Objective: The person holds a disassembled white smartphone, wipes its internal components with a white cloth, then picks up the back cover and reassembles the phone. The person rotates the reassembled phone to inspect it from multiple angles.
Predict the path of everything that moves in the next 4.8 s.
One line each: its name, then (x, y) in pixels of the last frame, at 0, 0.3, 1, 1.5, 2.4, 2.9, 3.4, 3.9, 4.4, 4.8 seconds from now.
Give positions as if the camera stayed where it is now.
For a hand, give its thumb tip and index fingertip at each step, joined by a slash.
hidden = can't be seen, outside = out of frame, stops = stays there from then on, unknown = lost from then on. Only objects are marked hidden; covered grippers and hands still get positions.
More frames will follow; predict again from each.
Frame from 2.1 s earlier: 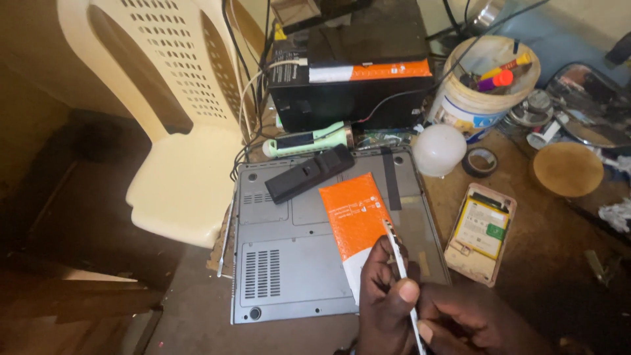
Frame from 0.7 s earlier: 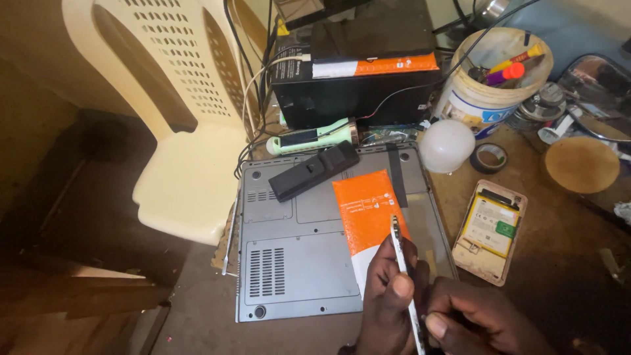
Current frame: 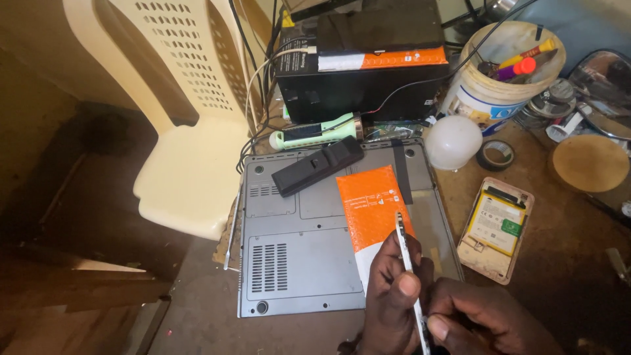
white smartphone: (412, 282) (411, 281) (417, 285) (422, 285) (418, 288) stops
left hand: (412, 279)/(416, 266) (411, 277)/(415, 265) (395, 280)/(424, 272) (410, 281)/(431, 262) (404, 283)/(424, 273) (406, 278)/(423, 273) (407, 282)/(423, 276) (415, 285)/(435, 269) (418, 290)/(436, 267) (411, 284)/(428, 276)
right hand: (434, 325)/(445, 340) (430, 321)/(446, 339) (440, 311)/(447, 327) (438, 304)/(447, 323) (431, 307)/(438, 328) (426, 302)/(439, 323) (427, 301)/(436, 319) (425, 307)/(439, 326) (432, 310)/(445, 326) (430, 313)/(442, 329)

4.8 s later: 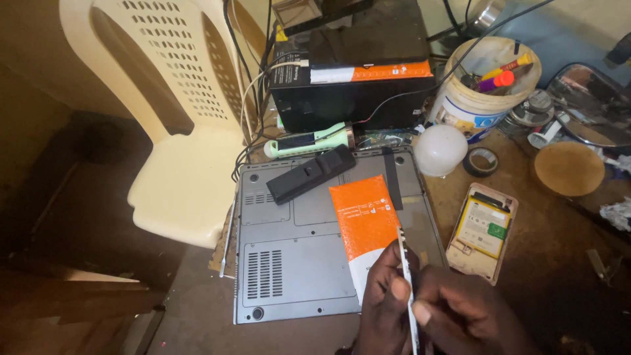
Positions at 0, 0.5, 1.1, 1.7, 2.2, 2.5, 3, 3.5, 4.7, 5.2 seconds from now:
left hand: (399, 285)/(416, 278) (397, 288)/(411, 282) (399, 282)/(416, 272) (411, 288)/(432, 270) (402, 287)/(419, 273) (397, 281)/(418, 267) (401, 284)/(415, 281) (397, 285)/(416, 276) stops
right hand: (418, 313)/(430, 329) (415, 300)/(430, 317) (419, 306)/(428, 322) (418, 303)/(435, 320) (419, 318)/(433, 334) (431, 317)/(445, 335) (397, 310)/(412, 330) (412, 293)/(425, 317) (416, 315)/(427, 331) (432, 324)/(440, 341)

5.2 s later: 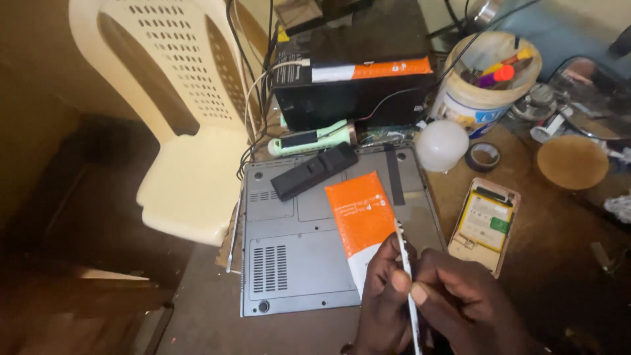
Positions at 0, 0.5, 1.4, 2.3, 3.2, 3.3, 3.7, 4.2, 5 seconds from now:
white smartphone: (410, 287) (415, 288) (406, 284) (401, 285) (405, 289) (410, 290) (417, 286) (418, 285) (402, 277)
left hand: (398, 278)/(413, 268) (406, 281)/(424, 264) (392, 276)/(412, 274) (401, 282)/(416, 276) (395, 301)/(412, 281) (405, 305)/(439, 266) (409, 294)/(429, 260) (403, 289)/(419, 254) (379, 269)/(417, 253)
right hand: (432, 312)/(441, 330) (425, 309)/(434, 326) (422, 301)/(433, 321) (411, 305)/(423, 322) (415, 311)/(428, 329) (417, 306)/(430, 325) (425, 282)/(426, 305) (419, 270)/(429, 298) outside/(624, 243)

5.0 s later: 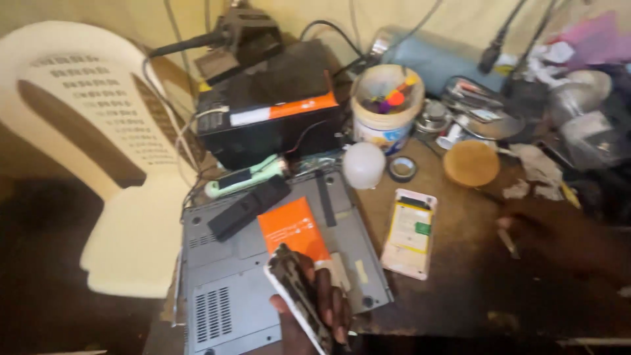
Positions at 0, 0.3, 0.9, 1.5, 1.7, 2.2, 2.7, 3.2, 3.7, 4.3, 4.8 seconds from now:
white smartphone: (301, 304) (299, 297) (285, 299) (282, 297) (279, 294) (277, 289) (278, 299) (292, 313) (294, 312) (300, 311) (298, 309)
crumpled white cloth: (537, 164) (537, 164) (537, 164) (537, 164) (537, 164) (516, 149) (565, 118) (372, 252) (278, 342) (245, 300) (277, 333)
left hand: (278, 302)/(313, 277) (276, 297)/(316, 280) (263, 307)/(304, 285) (260, 307)/(305, 287) (261, 307)/(303, 286) (260, 304)/(300, 283) (254, 307)/(297, 287) (268, 308)/(299, 288) (267, 302)/(296, 287) (285, 288)/(300, 275) (296, 285)/(295, 285)
right hand: (507, 225)/(500, 218) (484, 222)/(497, 229) (545, 159)/(537, 153) (603, 197)/(618, 209) outside/(630, 212) (515, 165)/(504, 131) (585, 126)/(570, 108) (396, 249)/(383, 228) (314, 347)/(301, 329) (271, 296)/(286, 304) (294, 329)/(309, 315)

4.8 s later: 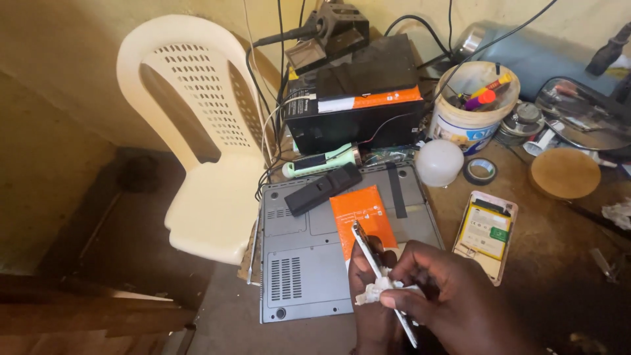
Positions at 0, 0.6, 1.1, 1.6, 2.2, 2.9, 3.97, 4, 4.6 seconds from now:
white smartphone: (384, 283) (374, 281) (368, 253) (370, 241) (401, 269) (421, 276) (360, 258) (359, 256) (353, 254)
crumpled white cloth: (383, 290) (386, 300) (431, 269) (460, 269) (503, 270) (411, 276) (599, 228) stops
left hand: (386, 260)/(381, 261) (347, 260)/(377, 251) (351, 251)/(358, 232) (357, 246)/(341, 220) (363, 257)/(415, 223) (395, 259)/(423, 219) (323, 251)/(327, 206) (320, 250)/(326, 205) (317, 247)/(323, 206)
right hand: (384, 297)/(399, 289) (392, 312)/(402, 301) (436, 283)/(435, 276) (408, 275)/(391, 263) (503, 235)/(485, 240) (413, 297)/(414, 296) (467, 259)/(467, 225) (466, 257)/(468, 222) (489, 237)/(489, 199)

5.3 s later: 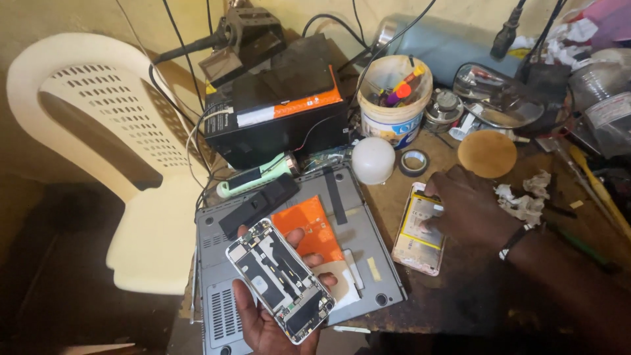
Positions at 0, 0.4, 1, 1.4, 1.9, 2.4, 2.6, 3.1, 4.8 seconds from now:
white smartphone: (280, 281) (279, 282) (278, 283) (278, 284) (279, 284) (296, 285) (353, 274) (453, 318) (437, 315)
yellow-edged phone battery: (424, 220) (424, 225) (418, 228) (415, 216) (362, 254) stops
pink phone back cover: (420, 230) (420, 230) (420, 230) (420, 230) (420, 230) (456, 234) (549, 201) (549, 214) (459, 312)
left hand: (233, 284)/(244, 235) (232, 285)/(242, 234) (229, 287)/(241, 237) (227, 290)/(239, 236) (230, 290)/(246, 238) (260, 289)/(264, 234) (314, 272)/(358, 222) (414, 295)/(478, 273) (465, 342)/(456, 279)
right hand: (426, 227)/(430, 196) (425, 227)/(424, 201) (422, 260)/(428, 198) (416, 254)/(414, 194) (384, 244)/(373, 199) (471, 218)/(482, 236) (572, 199)/(588, 193) (591, 211)/(594, 162) outside/(443, 247)

